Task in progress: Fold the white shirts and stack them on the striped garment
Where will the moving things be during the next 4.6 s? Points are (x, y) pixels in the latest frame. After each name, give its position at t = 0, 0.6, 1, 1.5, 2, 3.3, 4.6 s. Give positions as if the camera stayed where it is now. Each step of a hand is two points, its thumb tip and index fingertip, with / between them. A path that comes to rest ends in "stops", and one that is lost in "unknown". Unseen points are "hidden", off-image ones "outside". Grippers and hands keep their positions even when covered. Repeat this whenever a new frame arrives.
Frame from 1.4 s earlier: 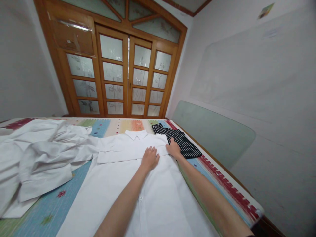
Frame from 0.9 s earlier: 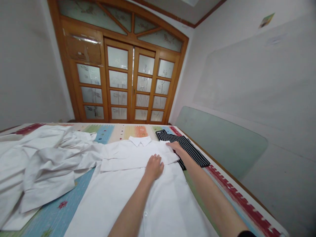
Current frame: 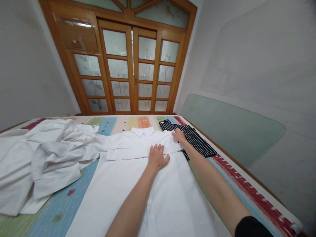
left hand: (168, 155)/(164, 147) (157, 146)/(156, 144) (128, 144)/(129, 143) (124, 142)/(124, 142) (120, 141)/(121, 137) (124, 157)/(126, 149) unknown
right hand: (173, 133)/(173, 133) (166, 137)/(167, 134) (163, 140)/(164, 135) (160, 139)/(161, 137) (158, 137)/(163, 135) (162, 140)/(164, 135) (162, 140)/(163, 135)

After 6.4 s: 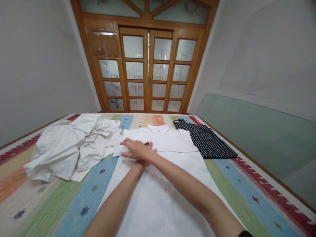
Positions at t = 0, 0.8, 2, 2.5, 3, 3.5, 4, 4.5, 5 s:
white collared button-up shirt: (162, 179) (162, 175) (163, 179) (163, 179) (162, 176) (165, 165) stops
left hand: (154, 151)/(152, 143) (154, 150)/(152, 144) (144, 141)/(143, 142) (138, 144)/(133, 139) (138, 144)/(135, 141) (124, 141)/(124, 138) (123, 139)/(125, 139) (125, 139)/(125, 139) (125, 141)/(125, 138)
right hand: (124, 155)/(122, 147) (116, 155)/(119, 153) (186, 139)/(188, 136) (187, 142)/(182, 140) (157, 138)/(156, 137) (129, 130)/(128, 132) (127, 131)/(127, 133) (128, 128)/(129, 130) (129, 129)/(129, 127)

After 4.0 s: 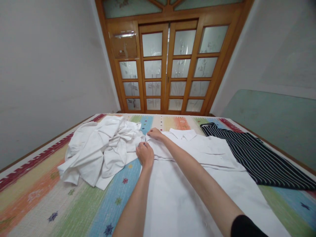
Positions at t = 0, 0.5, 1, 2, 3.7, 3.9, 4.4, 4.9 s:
white collared button-up shirt: (193, 180) (192, 179) (193, 180) (190, 191) (182, 180) (184, 181) stops
left hand: (145, 144)/(146, 144) (147, 144)/(146, 143) (147, 146)/(146, 143) (160, 151)/(157, 144) (148, 134)/(147, 135) (146, 137)/(147, 137) (145, 138)/(148, 138) (144, 136)/(145, 136)
right hand: (147, 135)/(147, 137) (149, 131)/(150, 133) (150, 132)/(149, 129) (205, 145)/(199, 138) unknown

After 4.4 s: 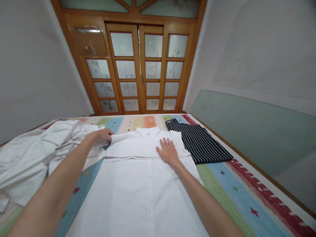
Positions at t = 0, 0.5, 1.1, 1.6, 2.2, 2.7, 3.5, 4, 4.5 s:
white collared button-up shirt: (148, 177) (148, 178) (149, 179) (150, 182) (150, 184) (150, 188) stops
left hand: (108, 141)/(112, 141) (107, 139)/(110, 139) (129, 143)/(131, 140) (137, 160)/(137, 149) (135, 159)/(135, 150) (126, 159)/(132, 151) (116, 158)/(124, 152) (120, 169)/(123, 157) (131, 174)/(135, 162)
right hand: (157, 148)/(161, 140) (159, 147)/(160, 142) (154, 149)/(159, 140) (162, 145)/(165, 139) (174, 142)/(171, 140) (157, 149)/(160, 142) (164, 151)/(164, 143) (183, 154)/(181, 146) (160, 168)/(159, 155)

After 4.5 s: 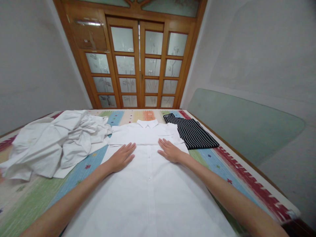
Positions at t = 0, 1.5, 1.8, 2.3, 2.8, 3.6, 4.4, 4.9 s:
white collared button-up shirt: (149, 170) (149, 170) (149, 170) (149, 171) (149, 171) (149, 171) (150, 178) (147, 166)
left hand: (133, 156)/(137, 147) (96, 177)/(85, 163) (91, 210)/(97, 198) unknown
right hand: (158, 152)/(157, 143) (195, 191)/(191, 177) (209, 201)/(203, 186) (218, 203)/(209, 199) (220, 206)/(210, 202) (191, 167)/(184, 160) (197, 176)/(189, 173) (188, 151)/(189, 156)

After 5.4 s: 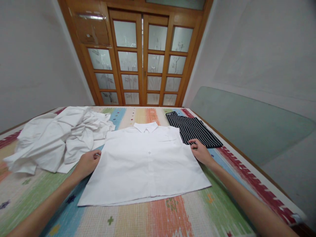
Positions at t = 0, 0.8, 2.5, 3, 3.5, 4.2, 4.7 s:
white collared button-up shirt: (148, 163) (147, 164) (146, 154) (145, 154) (145, 154) (146, 160) (145, 159)
right hand: (189, 149)/(189, 143) (187, 151)/(185, 147) (185, 147)/(183, 149) (185, 149)/(181, 144) (180, 141)/(183, 143) (180, 135)/(181, 139) (172, 137)/(172, 131)

